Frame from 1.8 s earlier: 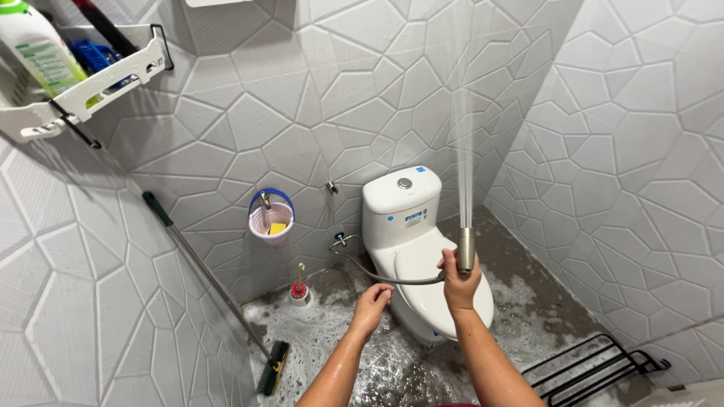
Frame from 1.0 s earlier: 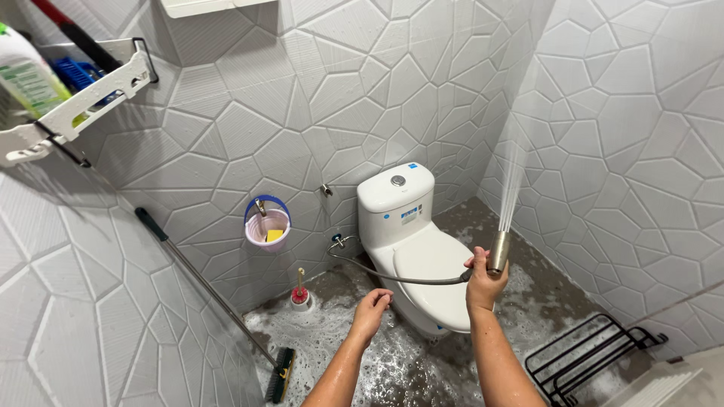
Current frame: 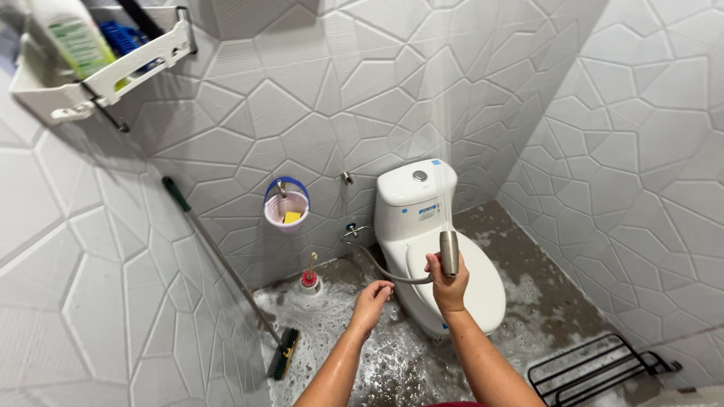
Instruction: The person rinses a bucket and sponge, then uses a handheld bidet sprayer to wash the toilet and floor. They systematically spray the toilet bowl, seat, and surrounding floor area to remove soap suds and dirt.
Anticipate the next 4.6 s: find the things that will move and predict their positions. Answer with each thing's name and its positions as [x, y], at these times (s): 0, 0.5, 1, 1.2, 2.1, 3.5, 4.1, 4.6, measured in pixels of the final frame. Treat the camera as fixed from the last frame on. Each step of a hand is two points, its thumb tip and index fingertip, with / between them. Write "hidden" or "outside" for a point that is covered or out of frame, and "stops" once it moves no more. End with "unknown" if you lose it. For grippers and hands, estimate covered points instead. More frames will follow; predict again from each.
metal handheld bidet sprayer: [449, 254] [395, 251] [380, 268] [411, 253] [508, 278] [432, 258] [486, 286] [354, 278]
left hand: [388, 289]/[393, 286] [364, 289]/[367, 285] [360, 288]/[363, 284] [376, 286]/[380, 282] [444, 292]/[448, 292] [376, 293]/[380, 289] [427, 297]/[431, 296] [348, 295]/[351, 293]
right hand: [428, 254]/[433, 257] [380, 259]/[387, 260] [369, 277]/[375, 274] [397, 260]/[404, 261] [489, 276]/[494, 280] [418, 263]/[424, 264] [470, 287]/[476, 291] [345, 289]/[350, 280]

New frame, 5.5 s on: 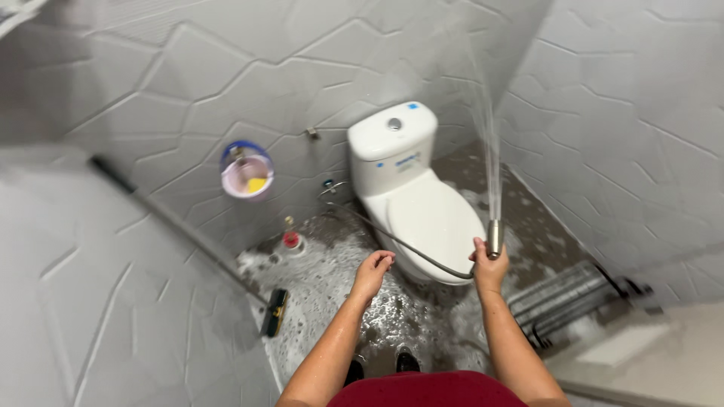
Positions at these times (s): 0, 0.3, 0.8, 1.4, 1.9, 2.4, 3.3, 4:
metal handheld bidet sprayer: [494, 240] [492, 262] [451, 268] [413, 251] [391, 239] [399, 242] [407, 251] [395, 269]
left hand: [389, 259]/[394, 256] [415, 267]/[419, 266] [407, 272]/[411, 270] [382, 265]/[387, 261] [364, 254]/[369, 250] [361, 262]/[367, 257] [365, 271]/[371, 266] [345, 287]/[351, 282]
right hand: [475, 239]/[480, 245] [476, 261]/[480, 267] [434, 271]/[439, 267] [401, 259]/[406, 255] [382, 247]/[386, 236] [382, 252]/[385, 247] [390, 260]/[395, 257] [375, 274]/[378, 272]

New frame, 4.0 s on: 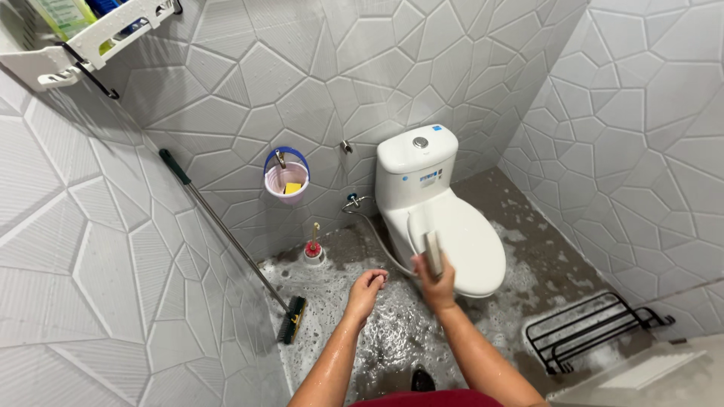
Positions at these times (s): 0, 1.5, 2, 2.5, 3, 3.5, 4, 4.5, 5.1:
metal handheld bidet sprayer: [433, 254] [432, 262] [415, 273] [441, 268] [449, 267] [472, 257] [499, 257] [497, 261] [423, 265]
left hand: [382, 277]/[387, 274] [378, 285]/[384, 280] [382, 286]/[389, 282] [383, 284]/[389, 281] [394, 286]/[400, 284] [394, 284]/[400, 282] [392, 284]/[399, 282] [395, 288]/[401, 286] [391, 291]/[397, 289]
right hand: [416, 258]/[417, 257] [417, 261]/[419, 263] [404, 276]/[411, 267] [428, 271]/[421, 270] [431, 267]/[426, 270] [452, 254]/[455, 256] [479, 252]/[482, 260] [478, 255]/[482, 263] [406, 270]/[414, 267]

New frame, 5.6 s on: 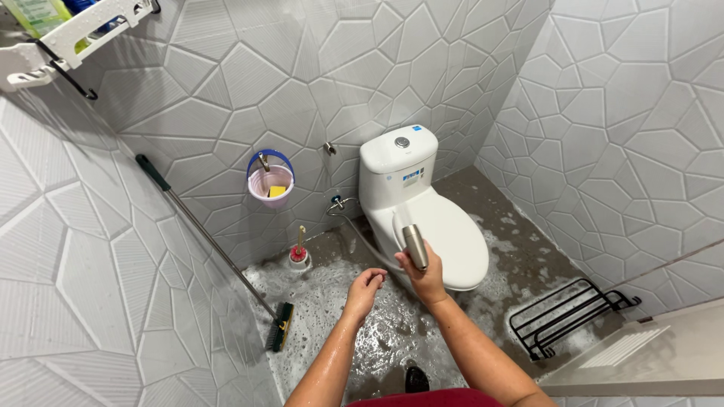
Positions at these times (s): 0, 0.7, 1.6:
metal handheld bidet sprayer: [415, 248] [425, 245] [452, 250]
right hand: [396, 254]/[404, 252] [411, 248]/[414, 245] [434, 250]/[439, 251]

